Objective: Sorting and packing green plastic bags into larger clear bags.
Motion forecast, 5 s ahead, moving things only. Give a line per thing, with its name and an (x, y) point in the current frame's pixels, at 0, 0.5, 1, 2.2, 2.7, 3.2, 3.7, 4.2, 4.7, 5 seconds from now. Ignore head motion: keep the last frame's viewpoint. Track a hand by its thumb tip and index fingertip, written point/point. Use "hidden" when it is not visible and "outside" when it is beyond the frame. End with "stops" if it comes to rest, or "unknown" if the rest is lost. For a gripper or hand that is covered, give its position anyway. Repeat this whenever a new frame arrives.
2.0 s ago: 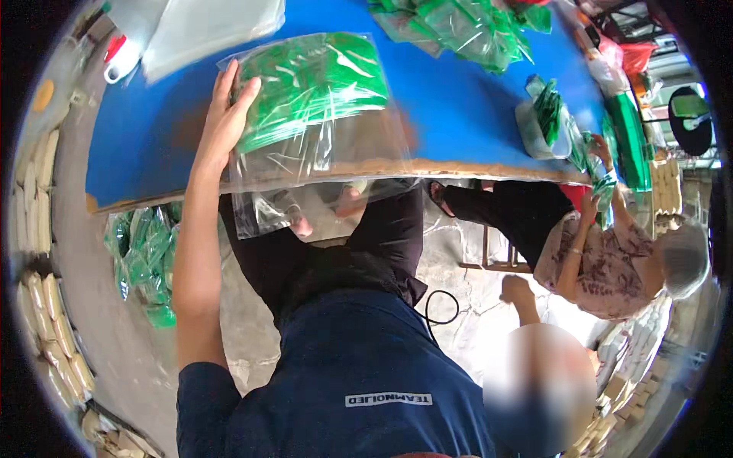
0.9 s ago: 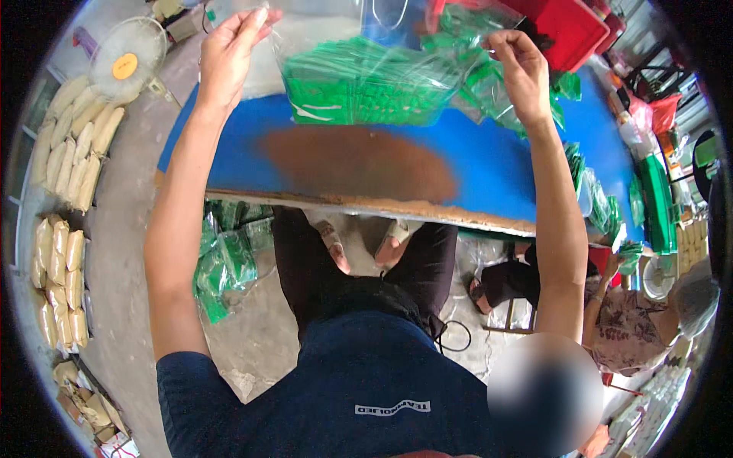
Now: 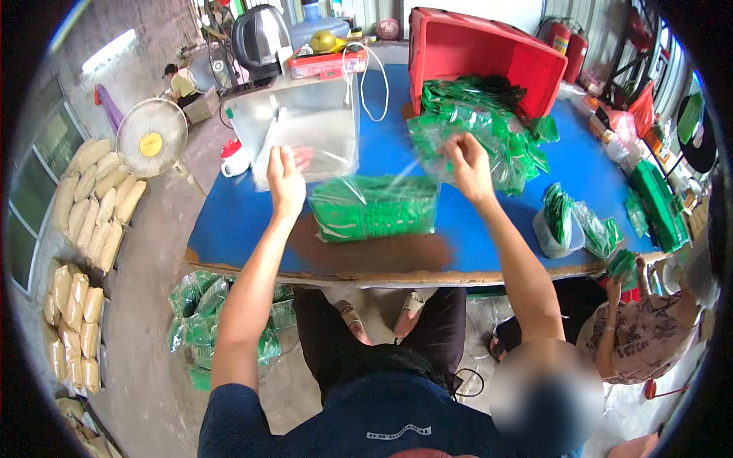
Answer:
clear bag filled with green bags: (374, 200) (373, 226) (371, 236) (199, 306) (181, 340) hidden hidden hidden hidden hidden
thick stack of green bags: (558, 213) (558, 213) (558, 213) (589, 217) (498, 191) (394, 217) (385, 217) (386, 213) (382, 228) (386, 226)
left hand: (286, 145)/(295, 150) (299, 216)/(301, 226) (308, 200)/(298, 195) (198, 332)/(217, 330) (420, 248)/(364, 185) (389, 247)/(379, 208) (387, 239)/(360, 184) (384, 252)/(373, 207) (376, 240)/(363, 210) (377, 238)/(365, 205)
right hand: (451, 143)/(449, 146) (436, 212)/(436, 232) (423, 198)/(436, 194) (595, 210)/(599, 213) (507, 182)/(507, 170) (409, 222)/(408, 188) (388, 243)/(405, 194) (389, 258)/(401, 208) (396, 258)/(408, 220) (392, 259)/(405, 230)

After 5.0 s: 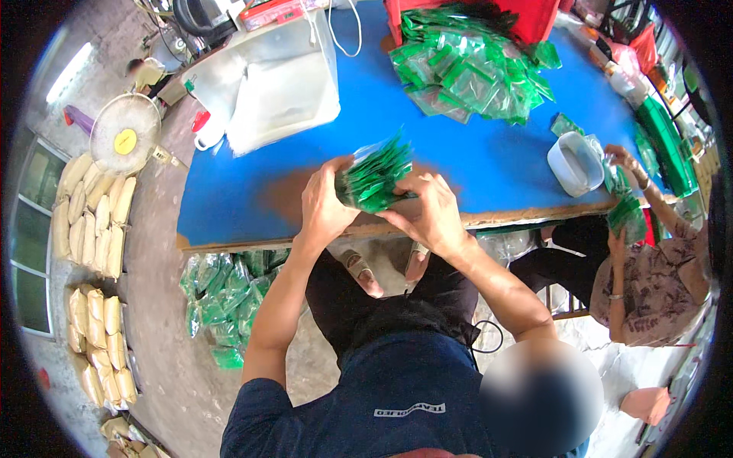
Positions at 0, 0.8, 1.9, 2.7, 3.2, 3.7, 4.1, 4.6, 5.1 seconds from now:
thick stack of green bags: (373, 177) (374, 176) (376, 175) (350, 179) (350, 191) (363, 185) (369, 173) (379, 199) (398, 216)
left hand: (367, 190)/(347, 157) (363, 190)/(345, 155) (360, 191)/(343, 153) (327, 187)/(353, 173) (315, 199)/(342, 180) (331, 193)/(359, 175) (379, 195)/(354, 158) (361, 201)/(352, 178) (371, 226)/(396, 215)
right hand: (386, 214)/(395, 180) (391, 206)/(401, 168) (371, 264)/(369, 246) (361, 210)/(387, 158) (360, 242)/(390, 146) (361, 220)/(399, 142) (435, 138)/(411, 130) (427, 137)/(387, 169) (391, 195)/(375, 195)

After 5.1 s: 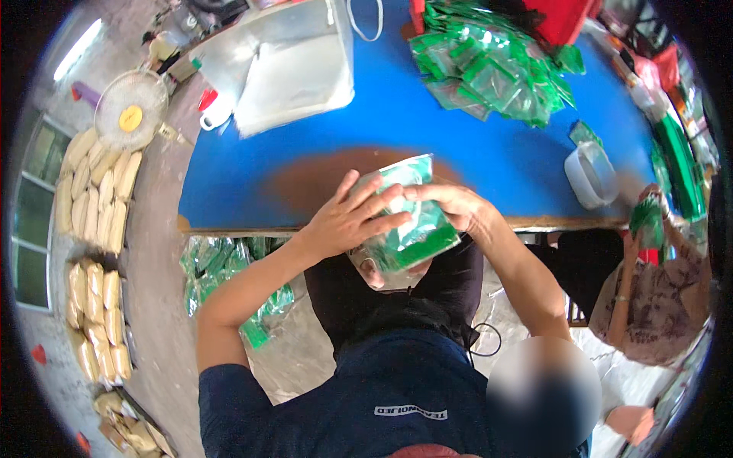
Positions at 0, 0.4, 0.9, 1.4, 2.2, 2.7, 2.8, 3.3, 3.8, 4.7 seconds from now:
thick stack of green bags: (407, 215) (455, 194) (468, 190) (461, 183) (452, 181) (429, 175) (424, 174) (413, 194) (405, 226) (407, 219)
large clear zip bag: hidden hidden (292, 84) (285, 89) (317, 162) (404, 160) (409, 155) (402, 187) (410, 198) (418, 211)
left hand: (378, 221)/(404, 213) (352, 137)/(359, 122) (285, 97)/(280, 100) (275, 92)/(271, 96) (334, 180)/(329, 175) (410, 183)/(410, 175) (432, 190)/(432, 181) (479, 142)/(479, 116) (498, 169)/(496, 163) (350, 199)/(378, 192)
right hand: (402, 193)/(384, 189) (470, 171)/(451, 165) (492, 169)/(470, 165) (491, 163)/(469, 155) (480, 165)/(463, 159) (428, 152)/(417, 157) (425, 150)/(417, 154) (407, 175)/(404, 150) (396, 206)/(391, 182) (398, 195)/(396, 191)

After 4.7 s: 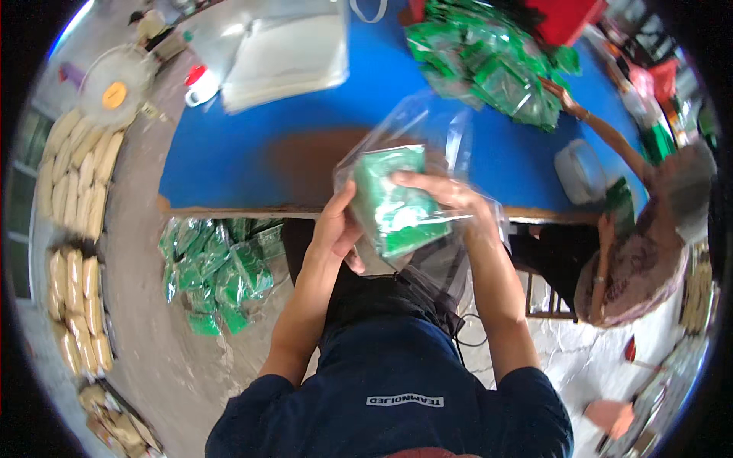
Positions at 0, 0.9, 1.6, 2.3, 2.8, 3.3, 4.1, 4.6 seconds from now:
thick stack of green bags: (400, 200) (387, 171) (378, 156) (377, 161) (356, 163) (346, 142) (314, 129) (337, 149)
large clear zip bag: (412, 192) (401, 186) (393, 181) (387, 195) (362, 199) (349, 151) (320, 150) (348, 187)
left hand: (344, 176)/(372, 171) (341, 177)/(351, 169) (336, 171)/(342, 163) (321, 154)/(326, 152) (309, 244)/(303, 233) (236, 137)/(249, 143) (215, 185)/(220, 187) (335, 172)/(325, 133)
right hand: (394, 174)/(390, 172) (431, 160)/(403, 163) (421, 171)/(400, 170) (407, 273)/(394, 262) (455, 226)/(460, 227) (452, 124)/(444, 141) (432, 108)/(436, 134) (437, 138)/(458, 96)

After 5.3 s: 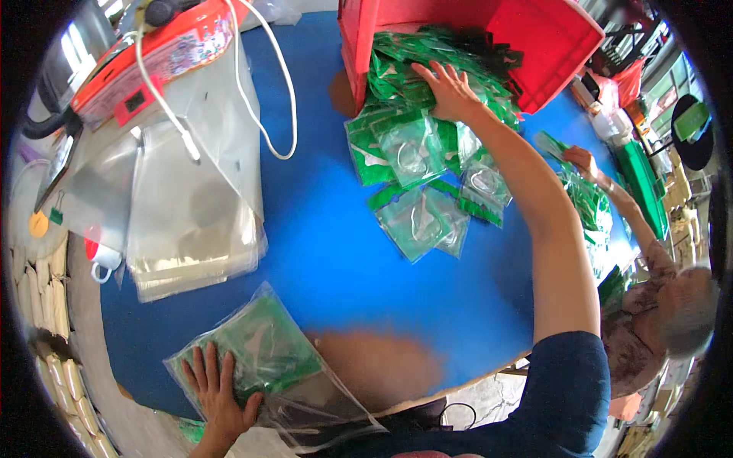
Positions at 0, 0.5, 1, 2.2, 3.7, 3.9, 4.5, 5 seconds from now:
loose heap of green bags: (433, 132) (439, 130) (445, 194) (448, 234) (428, 208) stops
thin stack of green-topped bags: hidden hidden hidden (411, 379) (342, 357) (362, 373) (406, 411) (387, 437)
left hand: (259, 391)/(226, 354) (260, 386)/(227, 350) (248, 378)/(219, 340) (377, 364)/(354, 326) (296, 379)/(305, 345) (331, 407)/(355, 357) (402, 426)/(400, 397) (374, 433)/(372, 417)
right hand: (432, 109)/(415, 63) (429, 99)/(416, 78) (455, 156)/(436, 127) (381, 255)/(411, 200) (363, 367)/(364, 350) (367, 373)/(373, 364) (417, 419)/(444, 362) (401, 420)/(399, 404)

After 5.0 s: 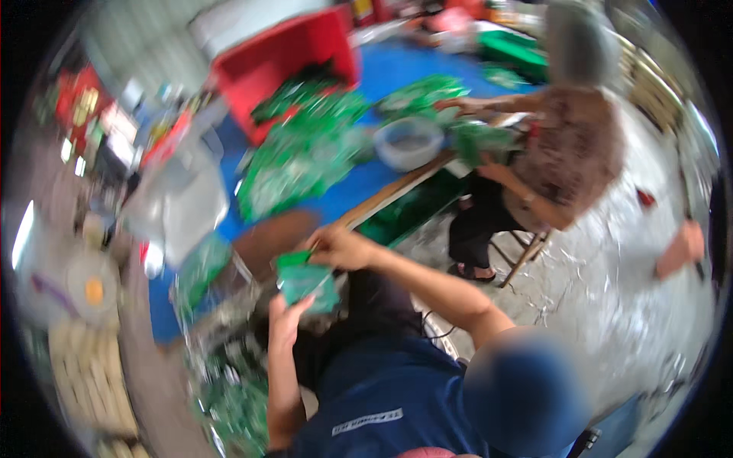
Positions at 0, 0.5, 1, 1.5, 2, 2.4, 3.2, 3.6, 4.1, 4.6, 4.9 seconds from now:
thin stack of green-topped bags: (307, 283) (287, 279) (271, 280) (263, 288) (269, 289) (289, 285) (294, 277) (285, 298) (270, 292) (282, 287) (280, 284)
small green-topped clear bag: hidden hidden (246, 235) (246, 235) (246, 235) (246, 235) (246, 235) (246, 248) (252, 250) hidden hidden
small green-topped clear bag: hidden hidden hidden hidden hidden hidden (239, 205) (239, 205) (239, 205) (270, 221) hidden
left hand: (310, 297)/(306, 285) (297, 296)/(295, 292) (286, 293)/(290, 288) (280, 291)/(286, 288) (279, 303)/(282, 296) (301, 303)/(302, 291) (312, 283)/(305, 276) (303, 311)/(301, 304) (288, 304)/(286, 293) (288, 301)/(293, 291) (289, 298)/(300, 286)
right hand: (307, 260)/(304, 252) (291, 235)/(293, 234) (293, 256)/(280, 240) (308, 275)/(288, 249) (293, 253)/(297, 216) (300, 209)/(301, 190) (325, 241)/(315, 228) (288, 247)/(275, 241) (305, 255)/(291, 250) (340, 229)/(326, 221) (310, 264)/(294, 264)

